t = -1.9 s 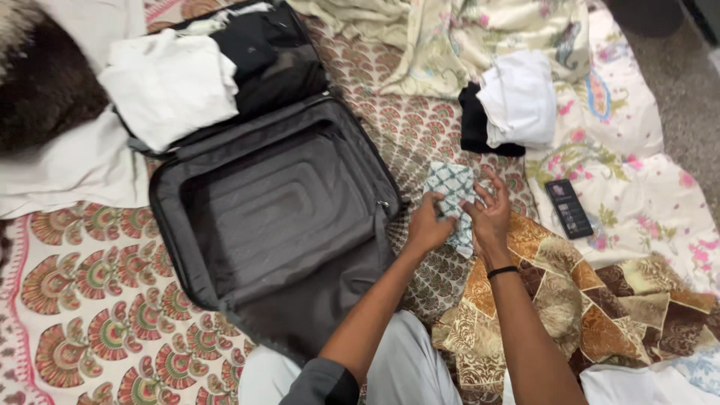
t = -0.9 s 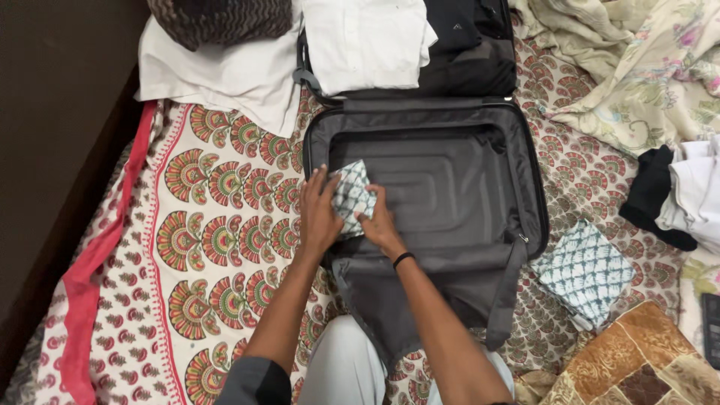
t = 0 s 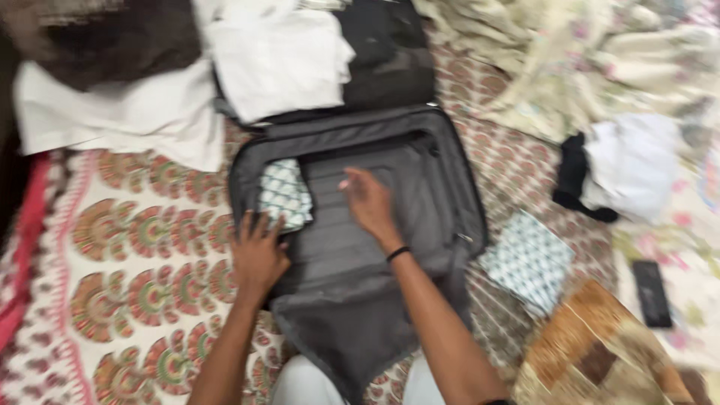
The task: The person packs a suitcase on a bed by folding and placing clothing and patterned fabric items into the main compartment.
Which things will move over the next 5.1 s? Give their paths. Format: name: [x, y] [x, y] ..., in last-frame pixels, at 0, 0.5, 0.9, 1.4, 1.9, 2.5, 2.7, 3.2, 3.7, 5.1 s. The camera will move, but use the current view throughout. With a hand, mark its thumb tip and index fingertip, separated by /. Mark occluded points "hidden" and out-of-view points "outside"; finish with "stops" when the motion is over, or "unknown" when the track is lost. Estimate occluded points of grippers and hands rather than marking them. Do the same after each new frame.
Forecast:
green-and-white patterned cloth with tag: [528, 261] [532, 261] [558, 232] [338, 173] [346, 185] [335, 193] stops
brown patchwork quilted cover: [596, 354] [596, 354] [596, 354] [596, 354] [596, 354] [596, 354] [596, 354] [566, 359] [543, 388] hidden
left hand: [283, 244]/[281, 215] [296, 246]/[287, 210] [293, 242]/[274, 206] [288, 240]/[274, 201] [287, 241]/[279, 200] [294, 231]/[277, 201] [397, 244]/[394, 214] [536, 363]/[533, 308] [648, 395]/[688, 374] unknown
right hand: [348, 180]/[350, 170] [552, 271]/[590, 275] [556, 235]/[565, 226] [353, 171]/[357, 144] [330, 180]/[345, 149] [403, 208]/[415, 181] [568, 253]/[594, 230] outside [640, 379]/[671, 335] unknown

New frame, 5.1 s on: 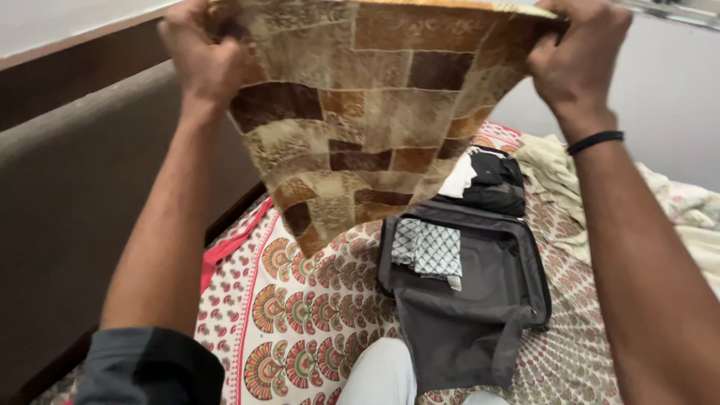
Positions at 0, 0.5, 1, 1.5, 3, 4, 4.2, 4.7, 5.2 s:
brown patchwork quilted cover: [366, 118] [251, 249] [263, 297] [267, 290] [320, 154] [379, 152] [399, 170] [441, 161] [433, 185]
left hand: [223, 27]/[240, 2] [112, 303]/[126, 284] [162, 308]/[157, 302] [237, 313]/[222, 274] [261, 122]/[273, 127] [332, 87]/[332, 69] [345, 103]/[345, 90] [399, 156]/[366, 105] [398, 148]/[372, 115]
right hand: [556, 37]/[540, 17] [378, 235]/[374, 233] [331, 248]/[332, 246] [322, 286]/[306, 261] [370, 118]/[385, 111] [429, 141]/[446, 108] [448, 149]/[451, 131] [498, 136]/[536, 102] [476, 215]/[494, 146]

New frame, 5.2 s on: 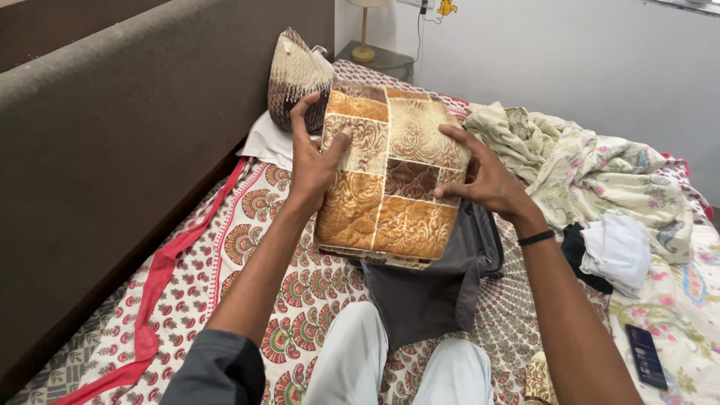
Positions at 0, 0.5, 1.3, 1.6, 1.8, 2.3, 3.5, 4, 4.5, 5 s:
brown patchwork quilted cover: [389, 171] [405, 185] [452, 121] [462, 132] [479, 160] [458, 182] [443, 183] [438, 194] stops
left hand: [349, 134]/[318, 101] [383, 196]/[370, 133] [385, 146]/[397, 135] [403, 153]/[409, 143] [411, 184]/[427, 169] [426, 172]/[396, 154] [427, 191]/[427, 175] [427, 202]/[420, 187] stops
right hand: [434, 197]/[445, 125] [461, 191]/[453, 154] [509, 172]/[515, 153] [547, 154]/[527, 149] [524, 164]/[523, 152] [489, 181]/[499, 164] [459, 186]/[471, 178] [445, 201]/[451, 183] [444, 199]/[452, 189] [462, 198]/[465, 185]

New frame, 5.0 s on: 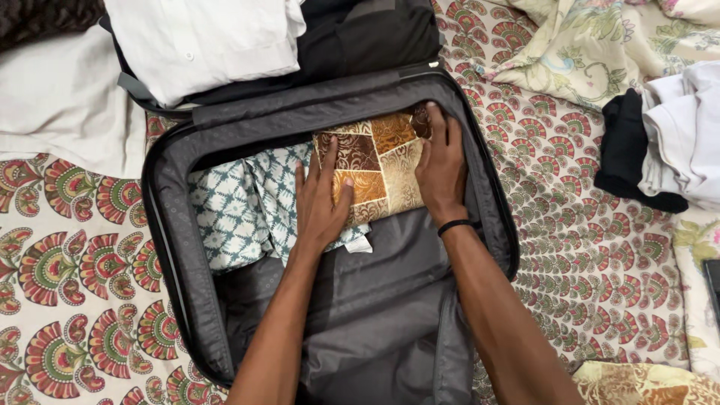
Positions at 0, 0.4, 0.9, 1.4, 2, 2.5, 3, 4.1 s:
brown patchwork quilted cover: [377, 169] [376, 167] [376, 166] [374, 167] [375, 167] [379, 172] [390, 187] [390, 187]
brown patchwork quilted cover: [644, 385] [644, 385] [644, 385] [644, 385] [644, 385] [644, 385] [644, 385] outside
left hand: [349, 178]/[333, 138] [354, 178]/[334, 137] [353, 178]/[331, 136] [350, 173]/[326, 131] [349, 162]/[326, 132] [354, 167]/[329, 135] [476, 232]/[457, 230] outside
right hand: [427, 140]/[430, 110] [392, 154]/[404, 122] [384, 153]/[405, 110] [382, 154]/[408, 112] [385, 147]/[411, 109] [406, 167]/[433, 123] [538, 242]/[533, 230] outside/[660, 397]

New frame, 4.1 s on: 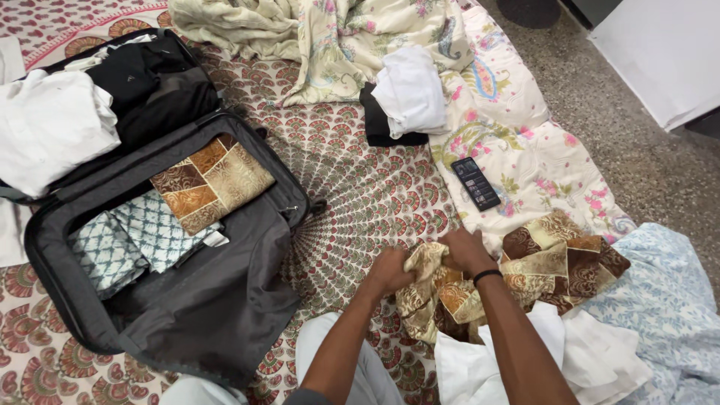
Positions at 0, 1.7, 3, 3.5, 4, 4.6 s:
brown patchwork quilted cover: [512, 276] outside [186, 404] [190, 382] [226, 342] [228, 338]
right hand: [446, 262]/[441, 242] [327, 196]/[266, 141] [410, 395]/[405, 381] [305, 311]/[304, 296] [320, 315]/[323, 278] [357, 404]/[323, 351]

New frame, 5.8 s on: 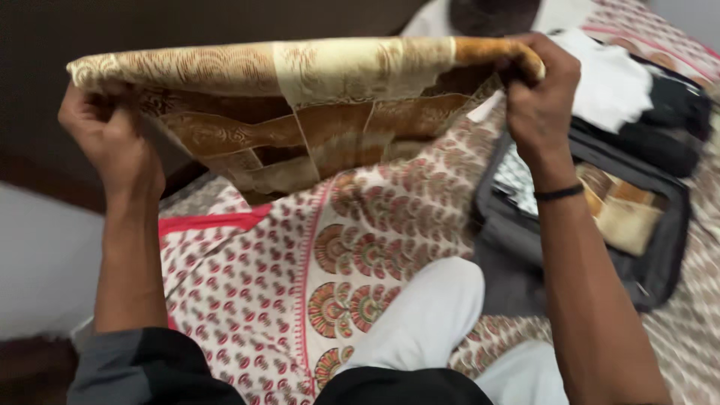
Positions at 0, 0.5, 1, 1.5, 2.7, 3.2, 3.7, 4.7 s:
brown patchwork quilted cover: [321, 113] [277, 212] [289, 228] [287, 238] [276, 234] [269, 231] [262, 226] [262, 213]
left hand: [126, 100]/[116, 96] [231, 334]/[235, 309] [315, 271]/[301, 253] [314, 279]/[300, 261] [249, 360]/[241, 327] [213, 351]/[209, 339] [172, 281]/[177, 286] [271, 221]/[261, 201]
right hand: [507, 71]/[494, 62] [398, 229]/[382, 224] [316, 259]/[311, 243] [316, 274]/[310, 250] [372, 245]/[371, 222] [379, 230]/[368, 226] [373, 219]/[369, 215] [278, 227]/[268, 206]

